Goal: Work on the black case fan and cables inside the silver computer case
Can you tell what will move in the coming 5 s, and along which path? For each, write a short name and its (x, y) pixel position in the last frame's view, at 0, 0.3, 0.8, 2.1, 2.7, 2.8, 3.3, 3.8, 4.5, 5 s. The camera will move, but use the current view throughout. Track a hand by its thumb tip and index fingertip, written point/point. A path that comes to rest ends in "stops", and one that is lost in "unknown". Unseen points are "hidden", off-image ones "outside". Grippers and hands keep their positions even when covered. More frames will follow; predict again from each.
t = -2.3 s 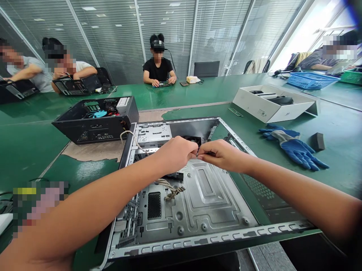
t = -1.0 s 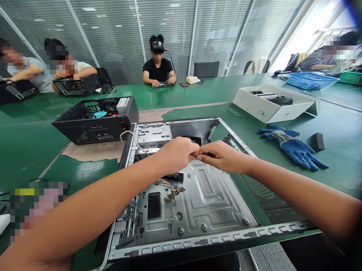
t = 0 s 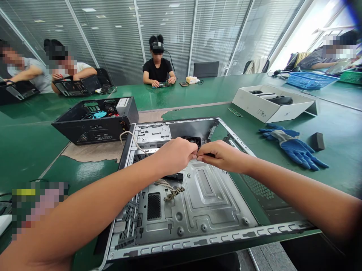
right hand: (199, 158)/(200, 163) (199, 160)/(201, 165) (198, 159)/(200, 166) (198, 157)/(202, 162) (198, 155)/(199, 161) (199, 155)/(199, 161) (198, 156)/(201, 162) (199, 159)/(202, 164) (199, 158)/(202, 164) (200, 153)/(207, 159)

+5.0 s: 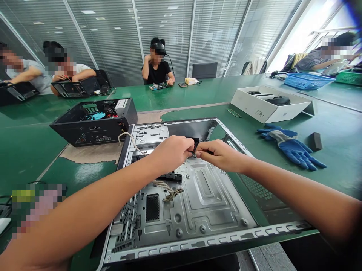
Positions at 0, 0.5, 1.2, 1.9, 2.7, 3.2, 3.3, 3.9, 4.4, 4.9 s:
right hand: (197, 154)/(205, 160) (196, 155)/(204, 161) (197, 155)/(202, 160) (195, 156)/(200, 163) (196, 153)/(200, 161) (197, 153)/(202, 160) (197, 153)/(203, 160) (198, 155)/(197, 162) (197, 157)/(203, 165) (198, 155)/(204, 163)

